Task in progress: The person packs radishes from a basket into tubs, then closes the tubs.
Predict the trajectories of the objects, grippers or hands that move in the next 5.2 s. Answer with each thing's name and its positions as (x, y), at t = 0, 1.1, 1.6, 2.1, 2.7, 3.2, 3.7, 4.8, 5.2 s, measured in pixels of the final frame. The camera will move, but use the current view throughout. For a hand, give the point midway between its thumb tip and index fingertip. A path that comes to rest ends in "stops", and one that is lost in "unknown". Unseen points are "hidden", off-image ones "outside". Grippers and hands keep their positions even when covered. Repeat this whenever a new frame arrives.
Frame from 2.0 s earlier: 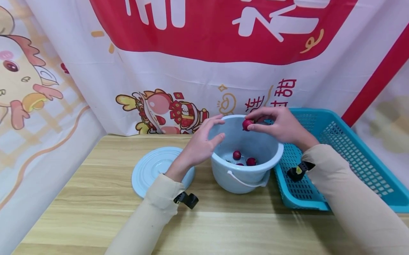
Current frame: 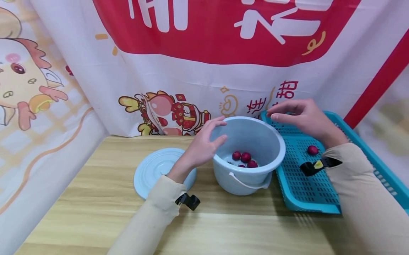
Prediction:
red radish: (313, 150) (313, 150) (313, 150) (313, 150) (312, 149) (309, 146) (304, 140) (280, 119) (269, 119)
right hand: (267, 113) (307, 122) (310, 131) (310, 139) (307, 147) (303, 144) (298, 138) (277, 116) (265, 115)

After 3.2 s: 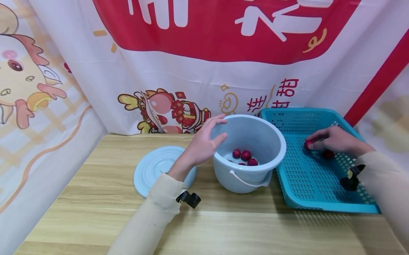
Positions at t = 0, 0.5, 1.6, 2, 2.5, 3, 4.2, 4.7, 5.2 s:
red radish: (309, 145) (305, 138) (281, 117) (269, 117) (252, 125) (244, 132) (255, 155) stops
right hand: (303, 143) (299, 136) (277, 115) (265, 113) (247, 122) (241, 131) (241, 134) (247, 128) (275, 117)

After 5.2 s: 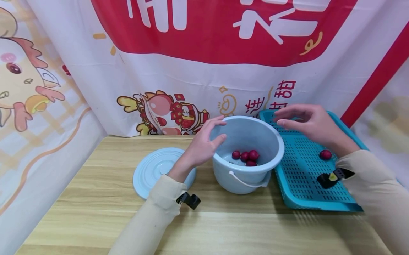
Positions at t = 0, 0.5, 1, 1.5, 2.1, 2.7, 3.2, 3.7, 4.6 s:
red radish: (325, 155) (325, 155) (325, 155) (325, 155) (309, 168) (308, 169) (303, 151) (293, 131) (258, 125)
right hand: (273, 118) (295, 127) (305, 139) (304, 140) (299, 159) (300, 163) (297, 147) (289, 128) (253, 121)

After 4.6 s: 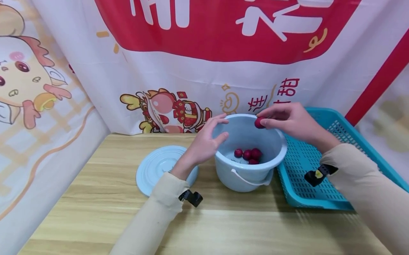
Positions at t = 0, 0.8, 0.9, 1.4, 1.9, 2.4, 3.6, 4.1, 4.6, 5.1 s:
red radish: (260, 123) (249, 134) (239, 156) (239, 156) hidden hidden hidden hidden hidden hidden
left hand: (226, 127) (226, 127) (226, 126) (225, 127) (217, 117) (166, 120) (139, 156) (142, 156) (141, 158) (138, 155)
right hand: (255, 120) (244, 128) (243, 127) (244, 128) (235, 119) (191, 117) (182, 151) (183, 150) (186, 154) (187, 153)

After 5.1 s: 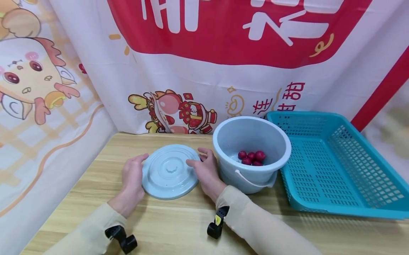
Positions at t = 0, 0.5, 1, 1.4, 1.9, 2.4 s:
light blue round tub lid: (171, 171) (162, 160) (155, 141) (189, 125) (242, 134) (251, 142)
left hand: (144, 154) (134, 142) (128, 123) (157, 113) (208, 123) (217, 129)
right hand: (191, 153) (186, 146) (185, 121) (219, 106) (267, 114) (273, 126)

